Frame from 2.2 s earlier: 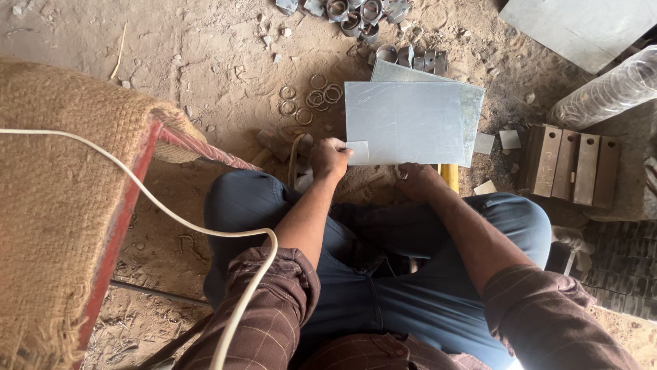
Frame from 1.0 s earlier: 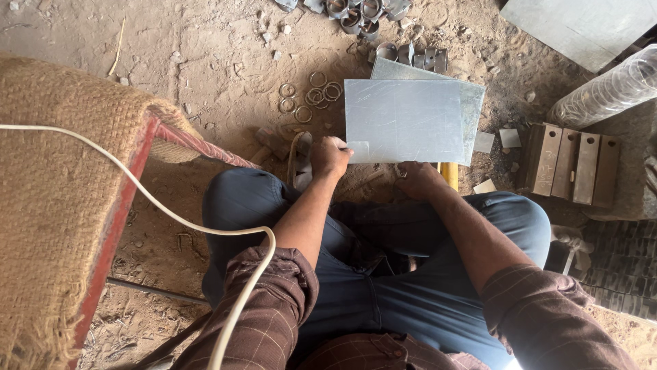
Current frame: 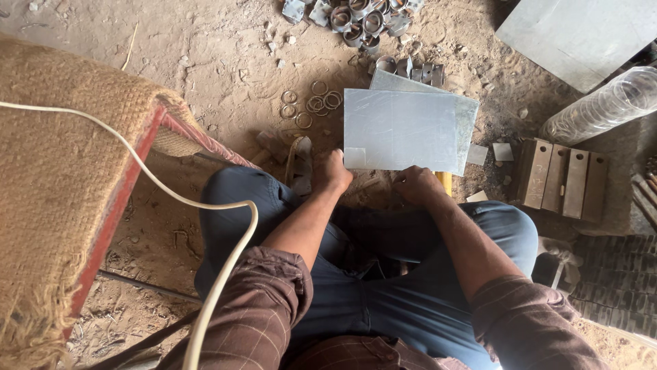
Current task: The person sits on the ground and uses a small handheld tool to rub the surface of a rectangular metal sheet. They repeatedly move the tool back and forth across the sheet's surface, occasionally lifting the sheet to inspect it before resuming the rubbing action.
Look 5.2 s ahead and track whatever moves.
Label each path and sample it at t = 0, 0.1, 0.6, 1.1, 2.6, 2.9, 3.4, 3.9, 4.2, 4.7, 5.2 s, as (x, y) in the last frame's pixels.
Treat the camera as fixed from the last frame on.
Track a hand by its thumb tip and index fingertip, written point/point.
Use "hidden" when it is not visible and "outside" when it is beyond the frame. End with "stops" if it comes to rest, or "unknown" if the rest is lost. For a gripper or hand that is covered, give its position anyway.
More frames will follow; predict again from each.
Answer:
left hand: (347, 172)/(345, 161) (347, 173)/(345, 162) (350, 173)/(344, 165) (353, 172)/(344, 163) (352, 172)/(343, 136) (354, 173)/(350, 142) (354, 172)/(348, 143) (351, 173)/(348, 144) (344, 175)/(336, 144) (349, 172)/(341, 163) (335, 175)/(334, 169)

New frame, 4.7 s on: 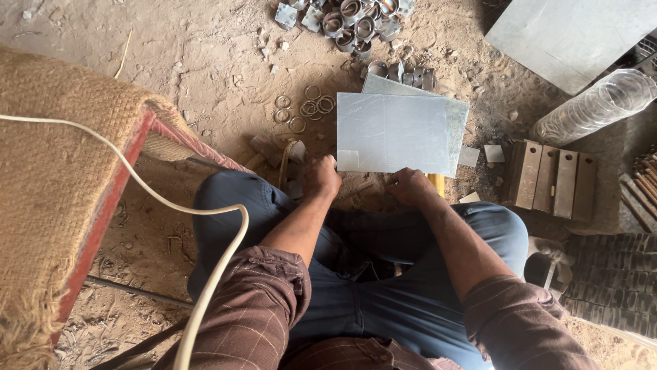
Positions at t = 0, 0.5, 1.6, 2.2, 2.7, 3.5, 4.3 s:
small dark round disc tool: hidden hidden (369, 150) (368, 183) (369, 147) (369, 154) (367, 187)
left hand: (343, 174)/(335, 165) (330, 178)/(328, 171) (353, 156)/(354, 155) stops
right hand: (388, 189)/(387, 185) (388, 186)/(386, 184) (366, 151)/(373, 146) (362, 183)/(371, 177) (365, 145)/(373, 143) (364, 153)/(373, 156) (360, 190)/(368, 188)

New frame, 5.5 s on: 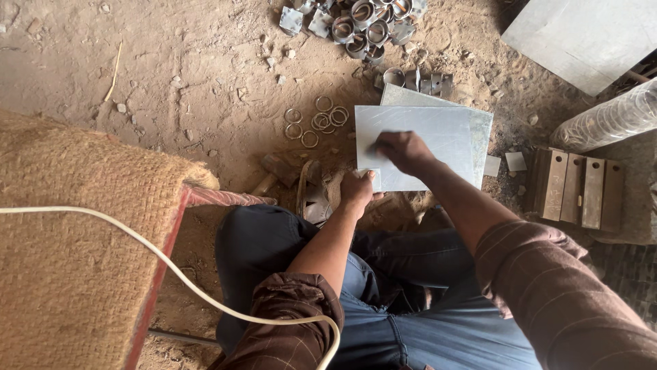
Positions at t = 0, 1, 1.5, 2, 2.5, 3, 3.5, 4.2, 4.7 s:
small dark round disc tool: (378, 149) (390, 174) (390, 188) (383, 160) (366, 160) (374, 160) (364, 160) (373, 160) (368, 159)
right hand: (376, 151)/(376, 149) (388, 175)/(394, 178) (387, 191)/(389, 190) (386, 163)/(387, 158) (366, 162)/(367, 161) (367, 162)/(366, 163) (364, 162)/(362, 162) (367, 161)/(369, 163) (366, 159)/(368, 162)

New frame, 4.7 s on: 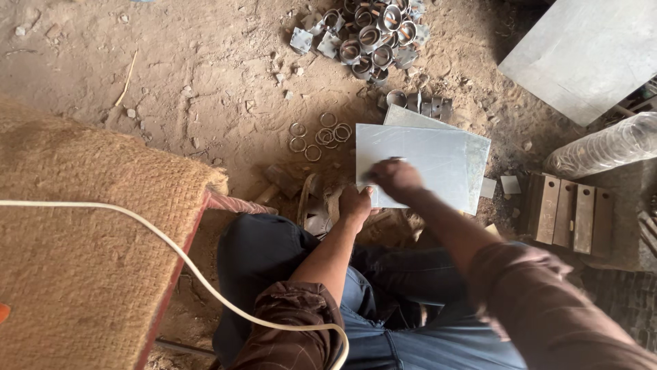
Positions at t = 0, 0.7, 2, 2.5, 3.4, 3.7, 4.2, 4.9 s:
small square metal piece: (370, 195) (364, 191) (363, 180) (357, 195) (359, 194) (359, 194) (371, 199) (372, 199)
small dark round disc tool: (371, 175) (403, 224) (406, 213) (438, 200) (470, 194) (468, 194) (464, 198) (458, 198)
left hand: (370, 187)/(368, 190) (376, 196)/(363, 189) (370, 176)/(358, 169) (363, 187)/(354, 186) (360, 193)/(341, 180) (356, 193)/(346, 191) (366, 196)/(359, 191) (370, 196)/(362, 193)
right hand: (369, 175)/(371, 178) (402, 224)/(399, 218) (414, 210)/(405, 212) (447, 199)/(439, 198) (481, 193)/(465, 190) (480, 191)/(462, 194) (475, 193)/(460, 196) (468, 193)/(456, 196)

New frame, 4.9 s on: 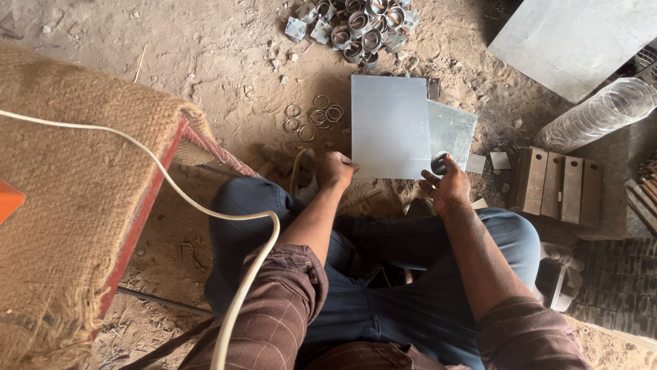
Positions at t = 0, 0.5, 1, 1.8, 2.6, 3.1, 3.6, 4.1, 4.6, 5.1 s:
left hand: (358, 166)/(351, 165) (357, 166)/(351, 165) (357, 166)/(352, 165) (342, 177)/(346, 164) (354, 182)/(356, 153) (361, 183)/(357, 156) (360, 183)/(345, 165) (353, 182)/(349, 170) (350, 182)/(347, 174) (344, 160)/(344, 163)

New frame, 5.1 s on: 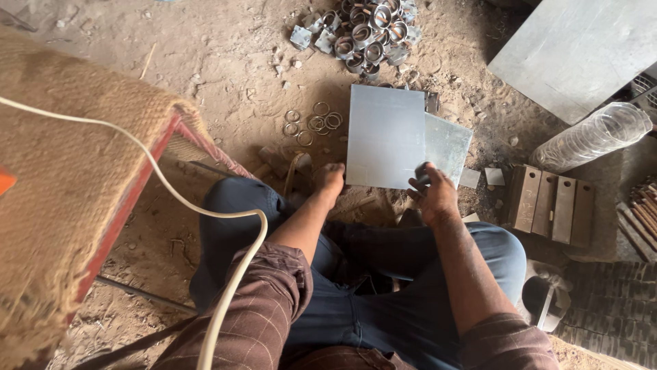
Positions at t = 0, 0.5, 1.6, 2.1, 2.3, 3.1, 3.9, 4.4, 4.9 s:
small dark round disc tool: (424, 173) (405, 168) (378, 163) (378, 161) (379, 174) (381, 169) (385, 178) (379, 172) (379, 179)
left hand: (341, 166)/(341, 168) (363, 166)/(364, 171) (364, 167)/(367, 168) (363, 168)/(367, 168) (364, 167)/(366, 168) (365, 169)/(368, 171) stops
right hand: (430, 166)/(428, 169) (400, 170)/(400, 170) (373, 161)/(382, 163) (372, 160)/(381, 162) (373, 171)/(384, 174) (379, 166)/(385, 174) (382, 177)/(389, 185) (377, 170)/(383, 180) (374, 177)/(383, 184)

